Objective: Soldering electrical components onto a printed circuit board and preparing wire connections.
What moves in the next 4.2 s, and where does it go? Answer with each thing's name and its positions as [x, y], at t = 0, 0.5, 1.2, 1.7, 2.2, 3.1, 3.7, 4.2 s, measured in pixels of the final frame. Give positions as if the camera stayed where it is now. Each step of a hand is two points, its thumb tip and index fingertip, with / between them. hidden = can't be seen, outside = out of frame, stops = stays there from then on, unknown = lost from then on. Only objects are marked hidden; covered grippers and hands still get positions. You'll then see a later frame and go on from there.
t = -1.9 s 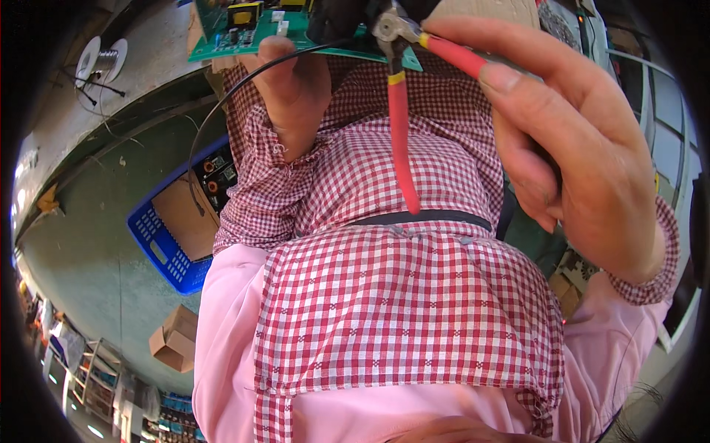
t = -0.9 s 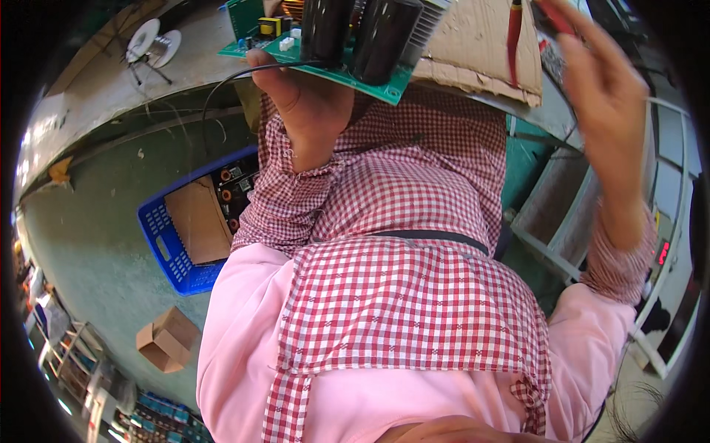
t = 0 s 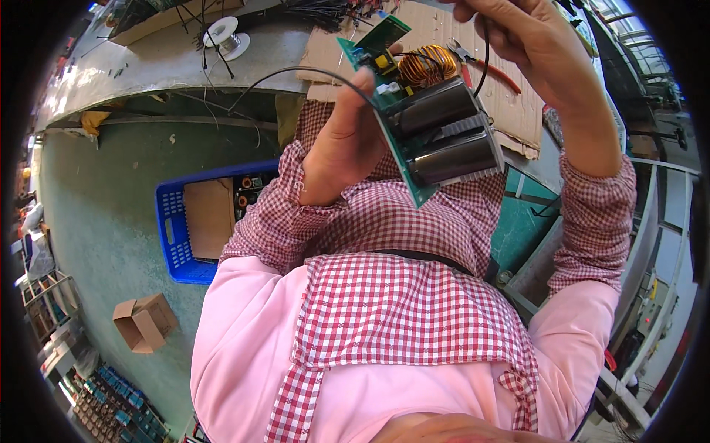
green circuit board with capacitors and black leads: [413, 114] [421, 85] [420, 87] [423, 82] [374, 40] [380, 81] [382, 102] [383, 106]
left hand: [353, 69]/[409, 54] [395, 37]/[404, 30] [403, 42]/[402, 31] [416, 41]/[381, 16] [460, 47]/outside [379, 63]/[386, 26] [408, 79]/[385, 37] [412, 78]/[386, 42]
right hand: outside [420, 33]/[427, 28] [439, 34]/[456, 45] [421, 26]/[428, 29] [445, 63]/[436, 61] [441, 115]/[438, 104] [452, 119]/[448, 107] [460, 118]/[454, 106]

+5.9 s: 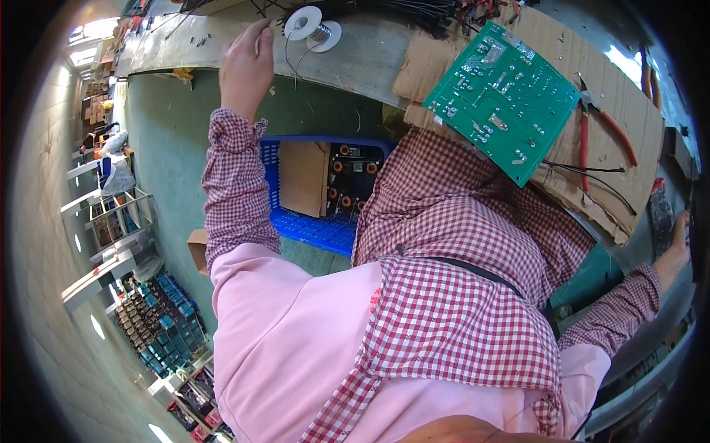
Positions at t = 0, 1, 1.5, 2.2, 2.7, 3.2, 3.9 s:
soldering iron with green and black handle: hidden [613, 184] [581, 204] [573, 210] stops
silver solder wire strand: [292, 66] [494, 174] [485, 163] [483, 163] [485, 162] [465, 157] [479, 161]
left hand: [248, 36]/[241, 27] [468, 199]/[478, 186] [467, 187]/[476, 186] [466, 185]/[475, 184] [471, 183]/[478, 178] [451, 184]/[456, 174] [461, 181]/[464, 167]
right hand: [678, 190]/[675, 178] [650, 233]/[636, 184] [615, 258]/[603, 206] [601, 266]/[601, 215] stops

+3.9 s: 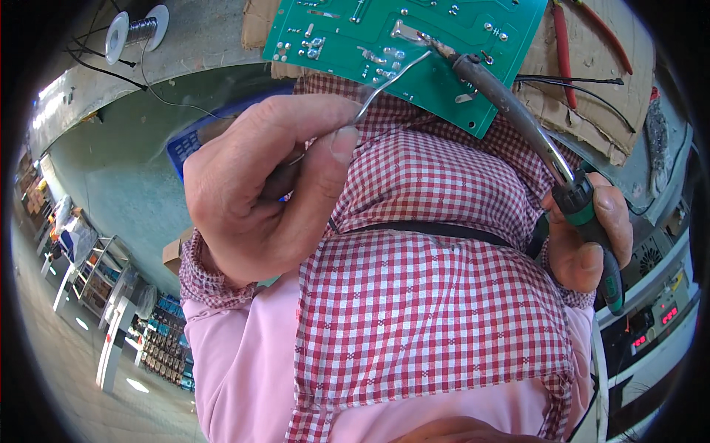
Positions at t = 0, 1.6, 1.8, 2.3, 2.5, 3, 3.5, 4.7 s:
soldering iron with green and black handle: [561, 171] [581, 169] [581, 171] [582, 174] [582, 175] [583, 175] [632, 166] [676, 130]
silver solder wire strand: [383, 89] [436, 85] [436, 84] [444, 77] [441, 78] [369, 55] [114, 60] hidden
left hand: [326, 138]/[333, 112] [411, 111]/[424, 89] [417, 109]/[429, 87] [431, 105]/[438, 81] [434, 110]/[440, 85] [346, 106]/[355, 72] [103, 103]/[103, 98] outside
right hand: [585, 270]/[605, 198] [620, 263]/[621, 185] [617, 263]/[617, 188] [615, 271]/[617, 192] [616, 273]/[618, 192] [617, 264]/[617, 189] [651, 244]/[650, 181] [679, 140]/[675, 126]

